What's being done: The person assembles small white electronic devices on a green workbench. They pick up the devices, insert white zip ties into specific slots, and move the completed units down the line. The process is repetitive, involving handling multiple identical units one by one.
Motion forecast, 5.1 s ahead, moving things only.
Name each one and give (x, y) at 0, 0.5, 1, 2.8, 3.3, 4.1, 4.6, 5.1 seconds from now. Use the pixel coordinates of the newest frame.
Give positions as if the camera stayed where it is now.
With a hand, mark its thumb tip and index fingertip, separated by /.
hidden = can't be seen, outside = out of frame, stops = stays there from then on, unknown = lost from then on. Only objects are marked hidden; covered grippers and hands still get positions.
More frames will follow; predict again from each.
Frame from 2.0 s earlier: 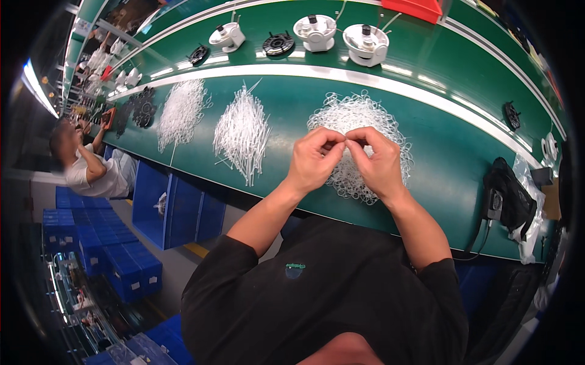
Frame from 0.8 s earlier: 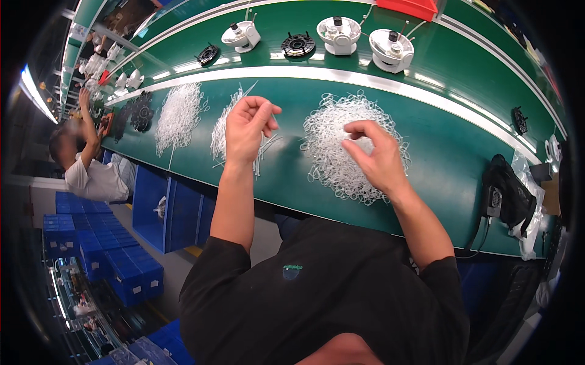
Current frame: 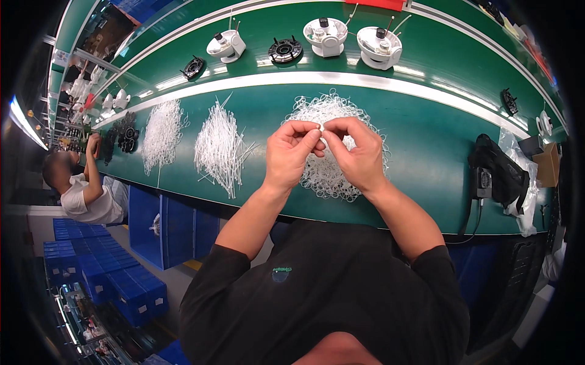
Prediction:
white device housing: (379, 47) (379, 47) (379, 47) (379, 47) (469, 146) (465, 144) (462, 144) (457, 139)
white elastic loop: (322, 130) (320, 132) (330, 133) hidden hidden (418, 95) (423, 112) hidden
left hand: (315, 132)/(316, 126) (312, 129)/(312, 124) (325, 139)/(326, 134) (403, 101)/(397, 99) (408, 118)/(404, 116) (416, 98)/(415, 97) (418, 113)/(418, 109) (417, 117)/(416, 112)
right hand: (329, 133)/(330, 128) (329, 136)/(329, 132) (333, 135)/(338, 128) (453, 115)/(457, 115) (425, 103)/(420, 102) (424, 103)/(421, 96) (431, 99)/(427, 99) (425, 120)/(424, 114)

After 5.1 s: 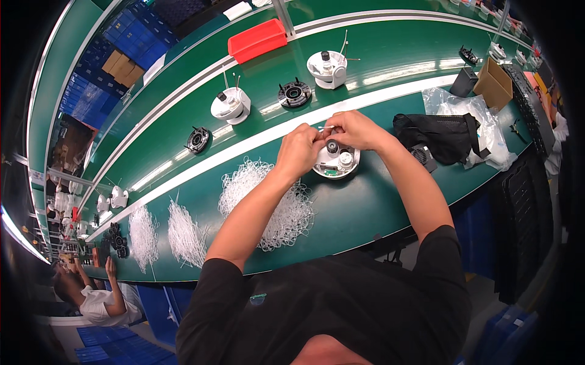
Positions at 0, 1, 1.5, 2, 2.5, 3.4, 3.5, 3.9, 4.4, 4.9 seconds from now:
white device housing: (335, 155) (398, 53) stops
white device housing: (327, 68) (327, 68) (327, 68) (333, 70) (186, 190) (309, 168) (313, 173) (302, 182) (311, 176) (313, 176)
white device housing: (230, 105) (230, 105) (241, 93) (170, 155) (180, 185) stops
left hand: (322, 142)/(320, 139) (254, 113)/(258, 119) (250, 99)/(257, 102) (192, 148)/(197, 146) (176, 194)/(189, 194) (311, 151)/(314, 143) (312, 155)/(317, 147) (267, 146)/(262, 146) (265, 167)/(266, 164) (278, 169)/(274, 164)
right hand: (331, 141)/(328, 135) (422, 60)/(424, 58) (388, 53)/(392, 61) (391, 54)/(390, 59) (371, 100)/(366, 102) (340, 129)/(337, 126) (337, 129)/(333, 126) (328, 133)/(323, 134) (325, 136)/(319, 137) (324, 136)/(319, 137)

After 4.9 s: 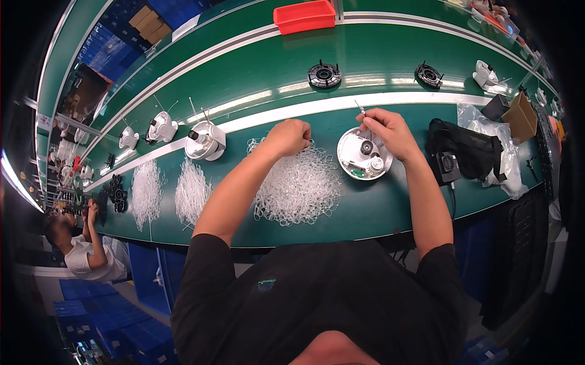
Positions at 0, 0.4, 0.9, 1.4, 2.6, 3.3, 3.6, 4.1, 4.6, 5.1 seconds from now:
white device housing: (365, 153) (365, 153) (366, 154) (366, 154) (366, 155) (364, 157) (360, 159) (363, 80) (372, 61) (372, 61)
white device housing: (162, 127) (162, 127) (162, 127) (162, 127) (162, 127) (162, 127) (162, 127) (162, 127) (182, 121) (264, 106)
white elastic loop: hidden hidden hidden (315, 138) (358, 128) hidden hidden hidden hidden hidden
left hand: (307, 144)/(304, 138) (312, 147)/(307, 143) (313, 149)/(310, 145) (313, 133)/(307, 131) (354, 132)/(351, 131) (354, 137)/(351, 136) (351, 132)/(348, 129) (230, 96)/(238, 104) (221, 100)/(236, 103) (290, 104)/(302, 107)
right hand: (366, 121)/(360, 120) (367, 121)/(360, 121) (365, 122)/(359, 121) (362, 123)/(357, 122) (366, 124)/(361, 120) (365, 140)/(364, 131) (374, 139)/(373, 133) (381, 75)/(383, 70) (385, 57)/(385, 70) (335, 89)/(334, 83)

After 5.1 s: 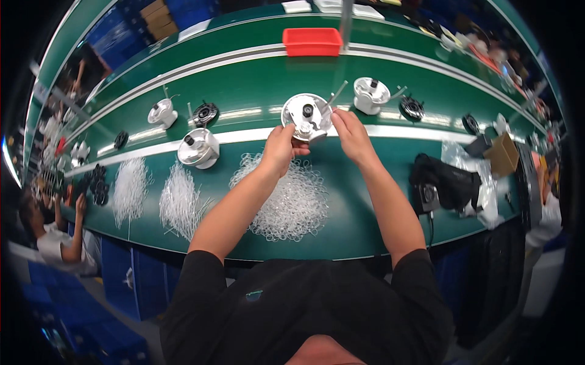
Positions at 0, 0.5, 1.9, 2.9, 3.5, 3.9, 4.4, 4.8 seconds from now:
white device housing: (306, 117) (361, 168) (383, 167) (392, 172) stops
white elastic loop: hidden hidden (313, 134) (335, 134) (340, 126) (345, 130) (351, 139) (355, 142)
left hand: (291, 124)/(300, 129) (351, 163)/(351, 175) (313, 132)/(311, 133) (333, 131)/(329, 134) (333, 123)/(331, 117) (343, 131)/(339, 123) (347, 141)/(345, 135) (350, 142)/(350, 139)
right hand: (336, 117)/(334, 111) (376, 146)/(370, 142) (372, 146)/(367, 143) (353, 148)/(349, 147) (353, 148)/(350, 147) (354, 147)/(350, 149) (356, 146)/(353, 151) (356, 148)/(353, 153)

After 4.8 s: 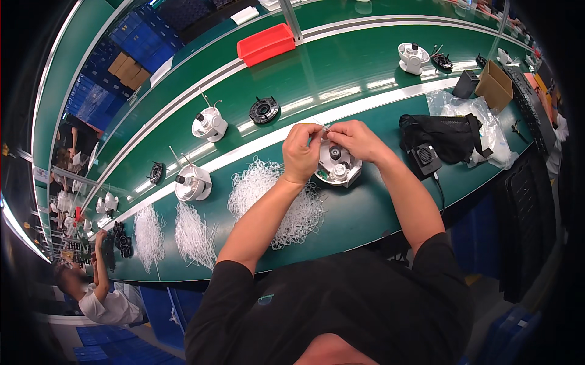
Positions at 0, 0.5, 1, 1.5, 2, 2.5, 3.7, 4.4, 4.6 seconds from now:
white device housing: (337, 162) (335, 163) (331, 160) (327, 163) (333, 88) (413, 62) stops
white device housing: (209, 124) (209, 124) (209, 124) (209, 124) (209, 124) (235, 103) (339, 162) (340, 161) (332, 161)
white elastic loop: hidden hidden hidden hidden hidden hidden hidden (287, 145) (300, 140)
left hand: (320, 133)/(318, 130) (326, 138)/(323, 134) (327, 145)/(325, 142) (328, 147)/(323, 148) (247, 113)/(250, 119) (241, 111)/(243, 110) (288, 168)/(285, 162) (287, 147)/(284, 148) (296, 140)/(297, 137)
right hand: (330, 135)/(330, 141) (332, 134)/(328, 134) (342, 122)/(338, 129) (342, 146)/(341, 140) (365, 87)/(365, 90) (364, 64)/(375, 59) (355, 133)/(349, 131) (344, 137)/(341, 135) (330, 138)/(330, 137)

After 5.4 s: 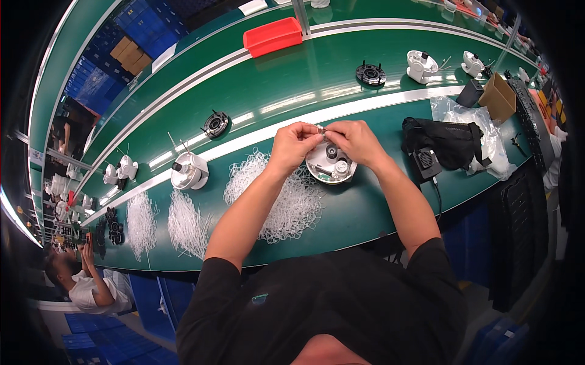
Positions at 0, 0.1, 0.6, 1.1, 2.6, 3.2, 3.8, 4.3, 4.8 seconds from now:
white device housing: (189, 171) (189, 171) (189, 171) (189, 171) (192, 169) (305, 149) (347, 157) stops
white device housing: (331, 161) (331, 161) (330, 161) (330, 162) (344, 72) stops
left hand: (320, 136)/(318, 133) (320, 136)/(318, 133) (322, 140)/(321, 135) (322, 147)/(318, 145) (183, 180)/(183, 176) (287, 155)/(284, 143) (327, 160)/(327, 153) (285, 161)/(284, 158) (282, 159)/(282, 157)
right hand: (329, 134)/(328, 134) (330, 133)/(329, 132) (328, 135)/(327, 128) (333, 133)/(331, 133) (345, 93)/(353, 87) (316, 129)/(315, 120) (351, 127)/(344, 129) (350, 127)/(343, 119) (344, 128)/(340, 127)

